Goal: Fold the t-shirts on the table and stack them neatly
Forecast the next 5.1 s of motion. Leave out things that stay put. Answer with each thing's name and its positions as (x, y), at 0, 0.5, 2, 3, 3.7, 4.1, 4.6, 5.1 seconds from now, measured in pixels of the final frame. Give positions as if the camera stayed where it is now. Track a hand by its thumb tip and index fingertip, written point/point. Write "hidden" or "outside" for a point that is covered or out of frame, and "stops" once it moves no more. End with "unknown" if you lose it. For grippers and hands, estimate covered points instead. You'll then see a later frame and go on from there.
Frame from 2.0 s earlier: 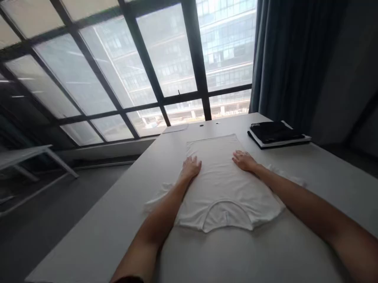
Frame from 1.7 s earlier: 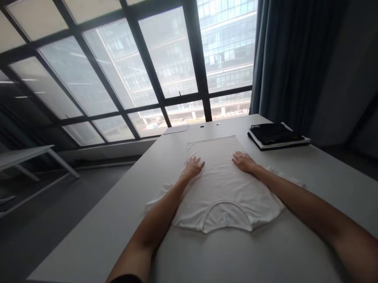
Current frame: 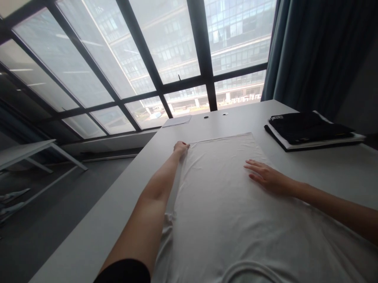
white t-shirt: (224, 200) (227, 200) (229, 199) (231, 200) (233, 195) (234, 192) (236, 198) (239, 203)
left hand: (189, 146)/(187, 147) (188, 142)/(188, 139) (189, 145)/(196, 143) (199, 148)/(194, 144) (212, 147)/(204, 142) (220, 146)/(213, 141) (236, 159)/(231, 150) (230, 186)/(228, 171)
right hand: (248, 176)/(242, 168) (252, 177)/(245, 169) (252, 176)/(245, 167) (253, 177)/(246, 167) (253, 176)/(245, 167) (253, 177)/(245, 167) (253, 176)/(245, 166) (268, 171)/(258, 160)

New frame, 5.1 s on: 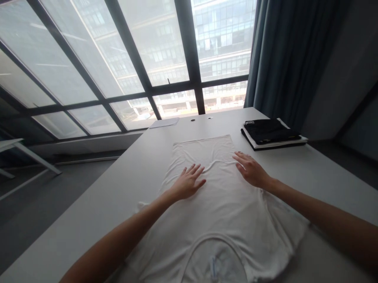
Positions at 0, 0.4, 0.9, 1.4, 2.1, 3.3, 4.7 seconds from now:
white t-shirt: (210, 192) (208, 193) (208, 200) (205, 210) (202, 223) (206, 196) (208, 202)
left hand: (205, 180)/(205, 168) (183, 194)/(182, 181) (181, 201)/(181, 187) (193, 250)/(201, 222) (204, 271)/(213, 231) (225, 224)/(231, 212) (226, 223)/(231, 215)
right hand: (236, 165)/(230, 157) (247, 183)/(244, 171) (241, 187)/(237, 176) (233, 232)/(221, 207) (229, 238)/(215, 215) (290, 188)/(296, 185) (288, 196)/(290, 193)

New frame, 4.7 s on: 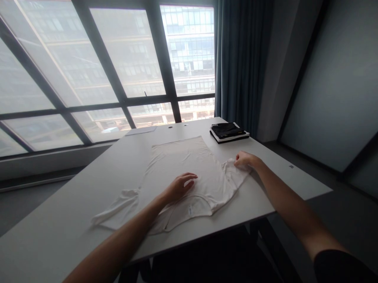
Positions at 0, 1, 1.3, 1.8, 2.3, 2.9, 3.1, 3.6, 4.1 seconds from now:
left hand: (195, 182)/(199, 180) (242, 166)/(232, 158) (229, 159)/(225, 157) (216, 162)/(219, 166) (209, 171)/(211, 176) (207, 175)/(210, 175) (207, 177)/(211, 177) (214, 181)/(218, 178) (218, 181)/(223, 177)
right hand: (236, 166)/(237, 165) (224, 158)/(228, 157) (224, 155)/(225, 157) (219, 158)/(218, 157) (213, 164)/(211, 161) (213, 162)/(209, 158) (213, 163)/(209, 159) (213, 163)/(210, 161) (212, 155)/(212, 157)

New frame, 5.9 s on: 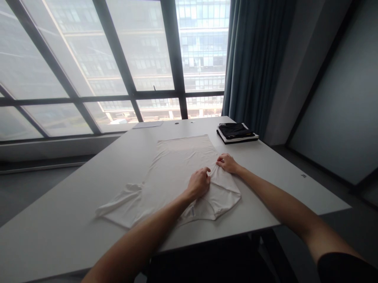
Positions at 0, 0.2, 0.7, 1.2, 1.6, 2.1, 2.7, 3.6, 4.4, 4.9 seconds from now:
left hand: (208, 177)/(210, 172) (208, 177)/(211, 171) (224, 190)/(227, 180) (231, 202)/(238, 188) (236, 215)/(247, 198) (231, 194)/(235, 180) (224, 187)/(225, 179) (224, 187)/(224, 178) (225, 189)/(225, 177) (225, 189)/(226, 181)

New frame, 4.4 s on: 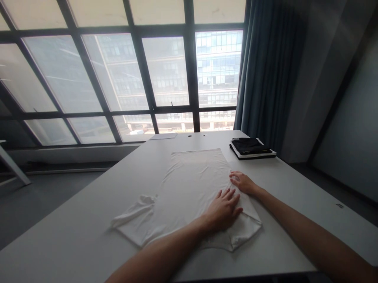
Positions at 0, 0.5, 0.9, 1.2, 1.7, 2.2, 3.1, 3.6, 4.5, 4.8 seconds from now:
left hand: (243, 211)/(242, 196) (243, 212)/(243, 201) (242, 211)/(241, 199) (241, 210)/(240, 199) (240, 210)/(240, 197) (242, 210)/(241, 197) (241, 210)/(241, 201) (241, 210)/(241, 200) (191, 178)/(192, 170) (132, 202)/(128, 196)
right hand: (231, 179)/(229, 178) (231, 179)/(229, 178) (230, 180)/(228, 178) (230, 180)/(228, 178) (230, 180)/(228, 178) (231, 180)/(229, 178) (231, 181)/(229, 178) (232, 181)/(229, 178) (222, 168)/(219, 168) (191, 173)/(189, 172)

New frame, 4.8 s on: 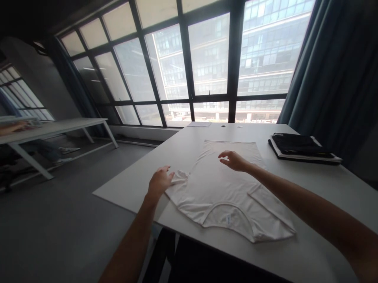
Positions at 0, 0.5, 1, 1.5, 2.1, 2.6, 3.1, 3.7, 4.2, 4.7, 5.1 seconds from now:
left hand: (172, 172)/(170, 167) (165, 184)/(160, 189) (165, 185)/(159, 186) (165, 183)/(163, 183) (187, 179)/(189, 177) (207, 193)/(208, 191) (169, 199)/(172, 196) (180, 200)/(181, 196) (183, 176)/(185, 174) (191, 173)/(191, 174) (190, 169)/(193, 169)
right hand: (220, 160)/(218, 158) (180, 173)/(181, 169) (176, 174)/(177, 172) (181, 167)/(175, 168) (193, 167)/(190, 168) (201, 171)/(199, 174) (200, 175)/(198, 172) (200, 173)/(198, 171) (200, 176)/(200, 170) (203, 184)/(201, 170) (204, 177)/(206, 173)

